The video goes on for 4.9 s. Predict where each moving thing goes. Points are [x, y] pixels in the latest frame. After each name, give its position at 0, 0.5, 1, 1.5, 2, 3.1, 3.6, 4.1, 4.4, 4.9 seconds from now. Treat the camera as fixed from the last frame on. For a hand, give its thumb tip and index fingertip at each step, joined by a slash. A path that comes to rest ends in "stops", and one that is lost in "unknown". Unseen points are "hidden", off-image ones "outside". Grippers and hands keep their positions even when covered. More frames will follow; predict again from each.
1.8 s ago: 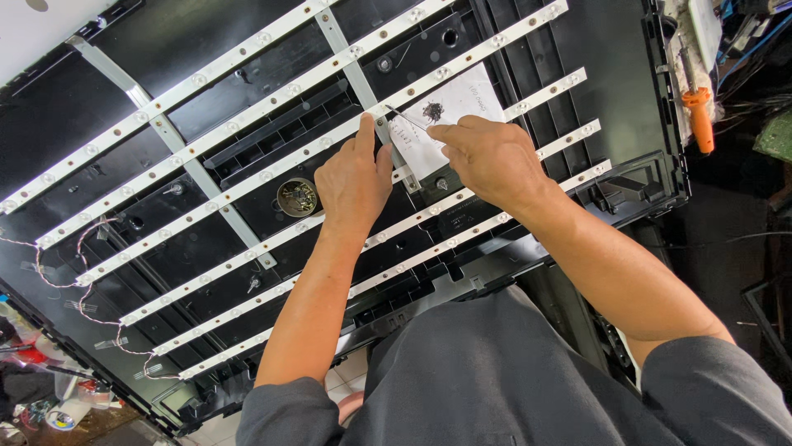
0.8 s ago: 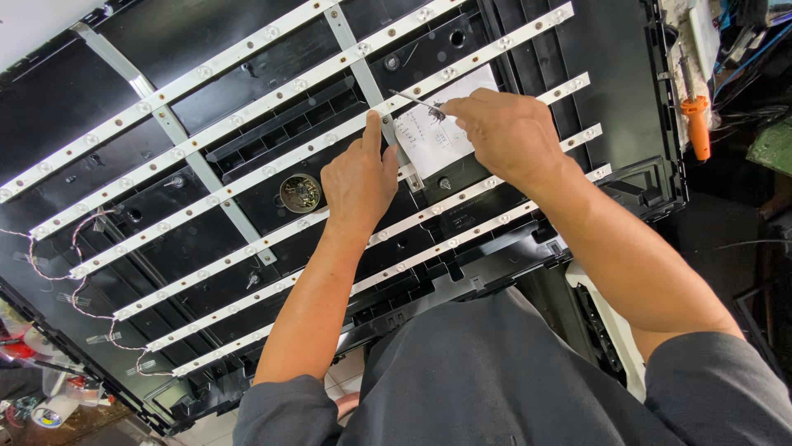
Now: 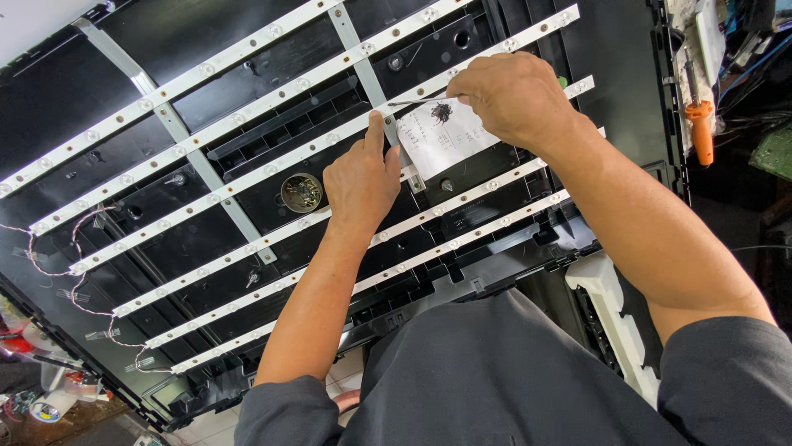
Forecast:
green-handled screwdriver: [463, 94] [467, 84] [467, 112] [466, 112] [461, 112] [509, 127] [480, 133] [462, 126] [460, 125] [463, 116]
left hand: [394, 150]/[375, 114] [395, 150]/[376, 115] [403, 147]/[375, 114] [403, 148]/[375, 114] [407, 148]/[374, 114] [418, 143]/[374, 119] stops
right hand: [466, 97]/[454, 94] [472, 82]/[462, 86] [475, 110]/[461, 110] [477, 113]/[461, 113] [479, 112]/[459, 112] [514, 125]/[503, 130] [483, 134]/[474, 133] [465, 127]/[454, 126] [464, 125]/[456, 126] [477, 116]/[457, 111]

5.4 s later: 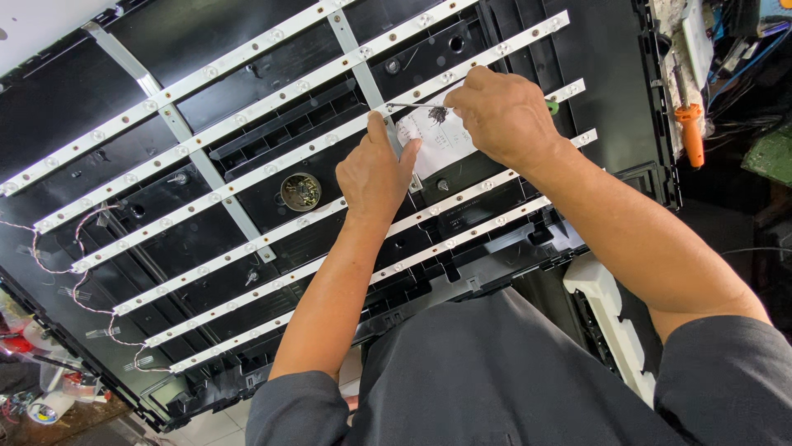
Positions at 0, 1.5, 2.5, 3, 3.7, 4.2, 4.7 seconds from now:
green-handled screwdriver: [460, 107] [458, 120] [455, 122] [456, 120] [458, 120] [458, 119] [484, 118]
right hand: [471, 103]/[453, 107] [463, 119]/[462, 122] [455, 118]/[453, 123] [466, 112]/[451, 118] [466, 115]/[459, 124] [470, 112]/[462, 125] [482, 120]/[479, 116]

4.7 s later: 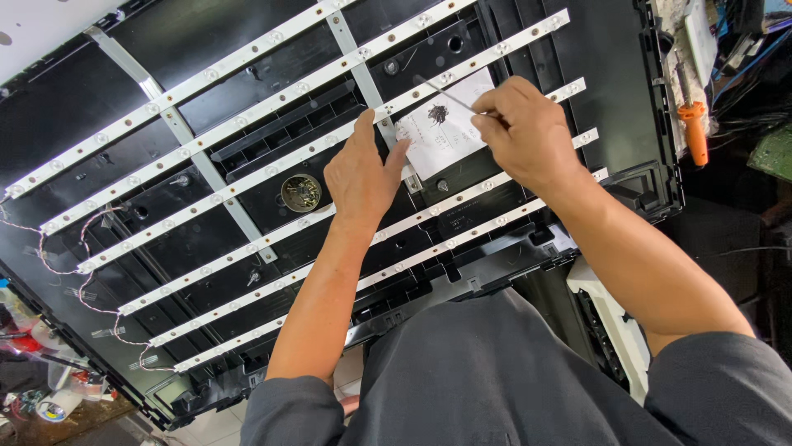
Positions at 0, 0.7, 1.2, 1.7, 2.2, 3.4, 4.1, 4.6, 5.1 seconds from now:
green-handled screwdriver: [483, 116] [474, 180] [482, 180] [484, 168] [467, 169] [692, 122] [689, 126] [689, 126] [682, 126]
small clear round LED lens: hidden [429, 182] [444, 188] [448, 181] [443, 185] [395, 107] [380, 104] [387, 108] [387, 109]
left hand: [402, 141]/[369, 115] [420, 184]/[418, 142] [435, 202]/[434, 145] [451, 190]/[443, 176] [449, 183]/[449, 175] [398, 112]/[395, 110] [384, 108]/[377, 102] [391, 106]/[390, 101] [391, 108]/[392, 103]
right hand: [481, 119]/[478, 115] [446, 187]/[448, 174] [445, 189]/[445, 174] [454, 178]/[449, 179] [446, 177]/[447, 185] [656, 112]/[658, 100] [655, 119]/[657, 103] [655, 122]/[658, 106] [648, 117]/[654, 104]

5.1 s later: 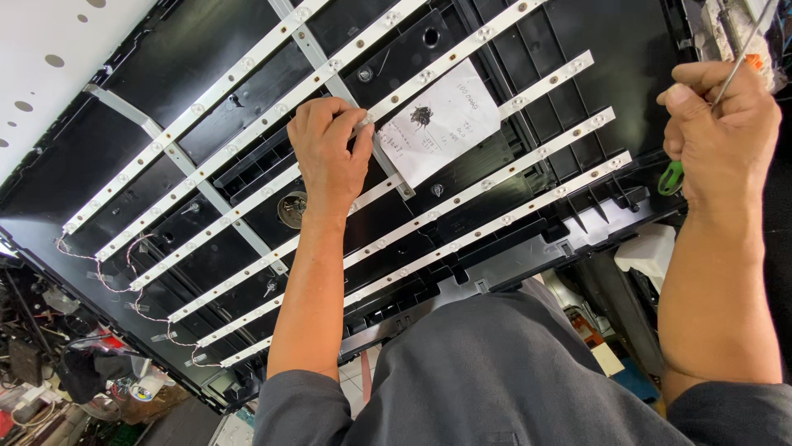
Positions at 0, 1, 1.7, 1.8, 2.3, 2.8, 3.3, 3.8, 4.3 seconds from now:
green-handled screwdriver: [718, 99] [709, 95] [712, 96] [709, 96] [701, 92] [685, 88] [689, 92] [538, 81] [497, 74]
left hand: [369, 121]/[366, 117] [372, 122]/[368, 115] [366, 130]/[363, 109] [368, 129]/[363, 110] [369, 123]/[367, 115] [367, 121]/[368, 122] [370, 121]/[367, 116] [363, 128]/[361, 110] [364, 136]/[371, 122]
right hand: [673, 91]/[680, 74] [662, 93]/[663, 79] [666, 96]/[670, 77] [660, 97]/[662, 83] [652, 95]/[661, 80] [637, 91]/[641, 74] [637, 98]/[642, 80] [519, 100]/[517, 92] [472, 98]/[488, 80]

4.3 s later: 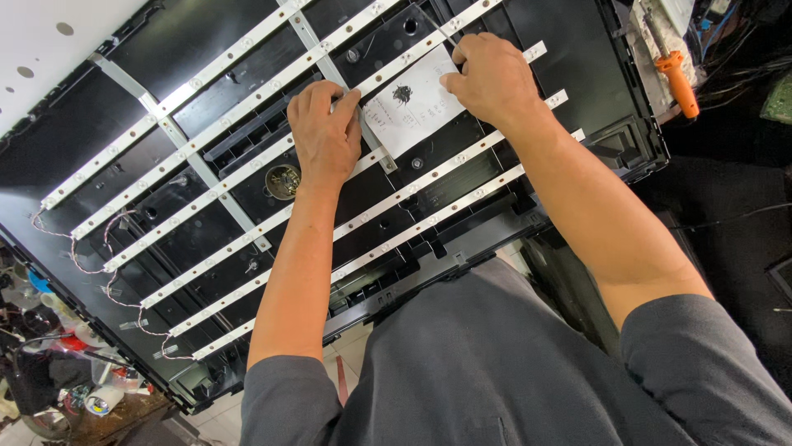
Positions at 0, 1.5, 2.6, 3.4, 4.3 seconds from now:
green-handled screwdriver: [468, 58] [504, 222] [400, 199] [379, 247] [242, 362]
white paper slip with dark blob: [415, 102] [430, 258] [337, 234] stops
left hand: [351, 106]/[357, 91] [364, 288]/[367, 277] [315, 289]/[316, 299] [356, 387]/[376, 359] [191, 414]/[195, 425]
right hand: [447, 79]/[460, 65] [473, 239]/[480, 229] [377, 211]/[381, 201] [365, 251]/[358, 255] [237, 367]/[241, 376]

